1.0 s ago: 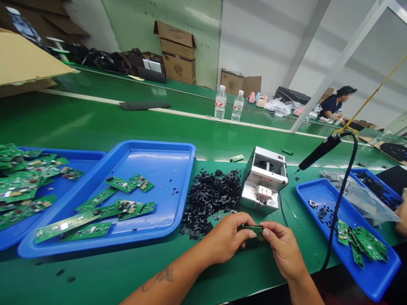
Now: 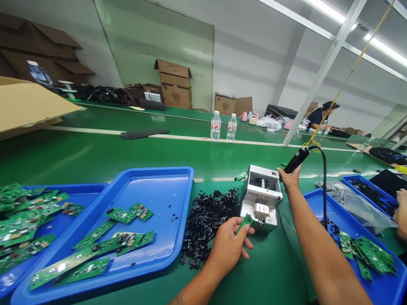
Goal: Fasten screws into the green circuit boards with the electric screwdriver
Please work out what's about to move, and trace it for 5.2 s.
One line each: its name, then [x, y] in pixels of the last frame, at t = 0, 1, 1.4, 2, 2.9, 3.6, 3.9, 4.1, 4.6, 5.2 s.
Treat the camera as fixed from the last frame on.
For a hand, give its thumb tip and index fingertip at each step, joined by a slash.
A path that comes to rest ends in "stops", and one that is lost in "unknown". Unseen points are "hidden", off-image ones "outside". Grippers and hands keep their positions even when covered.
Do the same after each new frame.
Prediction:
black electric screwdriver: [296, 160] [293, 188] [290, 186] [291, 188] [295, 197] [282, 189] [274, 186] [271, 181] [318, 198] [300, 169]
small green circuit board: [245, 224] [242, 223] [242, 221] [242, 221] [242, 221] [240, 223] [240, 224] [241, 223] [218, 215] [219, 178]
left hand: [253, 222]/[250, 225] [254, 218]/[251, 226] [253, 218]/[251, 225] [252, 219]/[251, 226] [253, 218]/[251, 226] [253, 220]/[250, 226] [253, 220]/[250, 226] [254, 218]/[250, 226] [225, 214]/[225, 218] [182, 187]/[186, 183]
right hand: [283, 162]/[293, 160] [266, 195]/[282, 181] [268, 194]/[284, 179] [267, 192]/[292, 174] [269, 198]/[293, 182] [260, 192]/[285, 174] [251, 193]/[268, 175] [245, 193]/[259, 178] [292, 210]/[321, 196] [219, 262]/[214, 252]

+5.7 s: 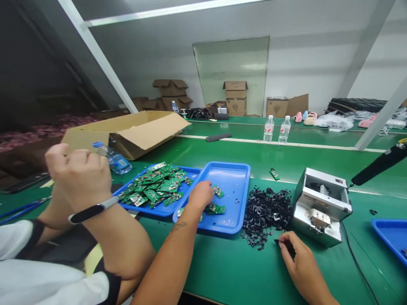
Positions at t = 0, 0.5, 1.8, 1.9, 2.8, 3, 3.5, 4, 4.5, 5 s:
black electric screwdriver: [378, 166] [378, 166] [378, 166] [378, 166] [378, 166] [378, 166] [387, 170] outside [389, 203] [382, 201]
small green circuit board: hidden hidden [302, 242] [303, 242] [303, 243] [300, 234] [299, 220] stops
small black plastic part: [277, 241] [290, 246] [305, 237] [306, 238] hidden hidden hidden hidden hidden hidden
left hand: [214, 188]/[213, 187] [229, 191]/[227, 180] [305, 246]/[309, 234] [305, 247]/[310, 235] [303, 247]/[307, 253] [301, 239]/[303, 247] [302, 219]/[299, 227] [304, 218]/[300, 226] stops
right hand: [280, 243]/[278, 242] [294, 255]/[290, 244] [309, 241]/[301, 237] [310, 241]/[303, 238] [310, 247]/[304, 246] [328, 239]/[327, 232] [358, 172]/[377, 173] [380, 197]/[402, 181] [333, 200]/[369, 187] [333, 200]/[374, 187]

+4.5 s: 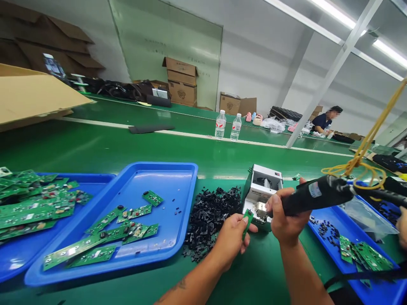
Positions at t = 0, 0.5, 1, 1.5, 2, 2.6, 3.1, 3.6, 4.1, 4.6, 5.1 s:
black electric screwdriver: [311, 196] [305, 195] [299, 195] [292, 195] [292, 188] [289, 187] [273, 177] [326, 203] [299, 168] stops
small green circuit board: [247, 220] [248, 219] [248, 219] [248, 217] [248, 219] [248, 220] [249, 219] [250, 225] [236, 197] [224, 174] [224, 174]
small green circuit board: [153, 198] [153, 198] [153, 198] [153, 198] [153, 198] [153, 198] [153, 198] [153, 198] [153, 198] [153, 198] [164, 191]
left hand: [252, 215]/[250, 223] [252, 214]/[250, 223] [252, 215]/[251, 223] [251, 215]/[250, 224] [252, 215]/[250, 223] [251, 215]/[250, 224] [250, 216]/[249, 223] [252, 225]/[251, 226] [234, 165]/[232, 168] [178, 169]/[177, 168] [168, 195]/[164, 188]
right hand: [274, 196]/[297, 181] [274, 196]/[300, 181] [268, 194]/[296, 178] [259, 200]/[274, 184] [268, 197]/[288, 178] [262, 190]/[290, 172] [246, 190]/[260, 177] [299, 207]/[315, 200] [270, 241]/[273, 225] [237, 237]/[237, 232] [243, 236]/[240, 232]

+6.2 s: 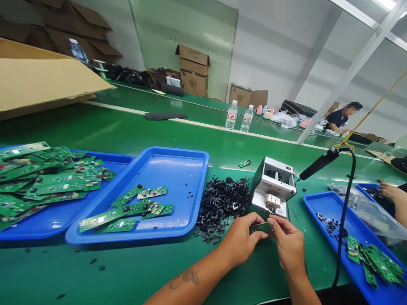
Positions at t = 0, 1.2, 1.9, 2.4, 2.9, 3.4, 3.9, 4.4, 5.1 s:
black electric screwdriver: [319, 164] [319, 164] [319, 162] [346, 167] [332, 177] [310, 174] [331, 181] [304, 168] [317, 181]
small green circuit board: [262, 228] [263, 233] [256, 208] stops
small black plastic part: [270, 219] [267, 228] hidden hidden hidden hidden hidden hidden hidden
left hand: [265, 235]/[266, 229] [265, 241]/[267, 240] [263, 210]/[258, 214] stops
right hand: [270, 219]/[268, 217] [272, 229]/[267, 226] [301, 165]/[322, 168] [329, 177]/[337, 165] [297, 190]/[329, 167] [283, 186]/[301, 175] [298, 183]/[332, 171] [282, 183]/[294, 175] [288, 186]/[322, 172]

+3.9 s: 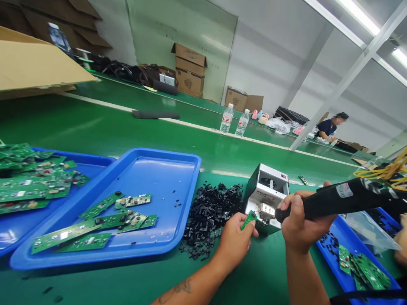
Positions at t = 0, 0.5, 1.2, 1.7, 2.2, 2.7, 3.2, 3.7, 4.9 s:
black electric screwdriver: [334, 200] [305, 185] [322, 202] [317, 211] [331, 214] [345, 216] [337, 215] [348, 222] [317, 198]
small green circuit board: [249, 219] [249, 220] [249, 219] [250, 218] [249, 222] [252, 228] [250, 224] [252, 219] [250, 219]
left hand: [256, 221]/[252, 225] [256, 220]/[252, 225] [258, 219]/[253, 223] [256, 220]/[254, 224] [257, 220]/[253, 225] [263, 239]/[256, 225] [264, 228]/[254, 230] [267, 222]/[256, 224] [257, 218]/[254, 229]
right hand: [295, 195]/[330, 184] [278, 194]/[291, 186] [286, 198]/[320, 185] [272, 204]/[294, 191] [294, 206]/[327, 195] [308, 212]/[335, 199] [305, 209]/[329, 200] [312, 218]/[335, 208] [282, 197]/[306, 186]

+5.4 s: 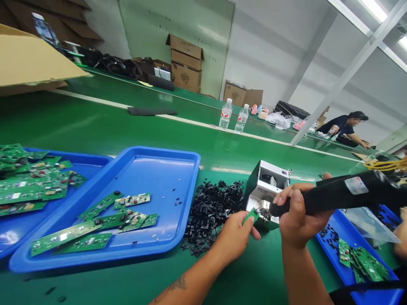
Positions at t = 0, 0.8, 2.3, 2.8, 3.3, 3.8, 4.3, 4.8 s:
black electric screwdriver: [337, 194] [301, 170] [324, 172] stops
small green circuit board: [251, 217] [251, 216] [244, 159] stops
small green circuit board: hidden [125, 203] [125, 203] [164, 199] [191, 196] [248, 232] [249, 234] [249, 235]
small black plastic part: hidden hidden hidden [223, 235] [243, 242] [258, 229] [252, 227] hidden
left hand: [256, 216]/[257, 228] [255, 217]/[255, 230] outside/[0, 235] unknown
right hand: [295, 190]/[329, 177] [267, 182]/[284, 167] [212, 244]/[211, 241] [225, 242]/[221, 236] [248, 247]/[242, 237] [262, 232]/[255, 223] [260, 235]/[254, 227] [263, 236]/[258, 230]

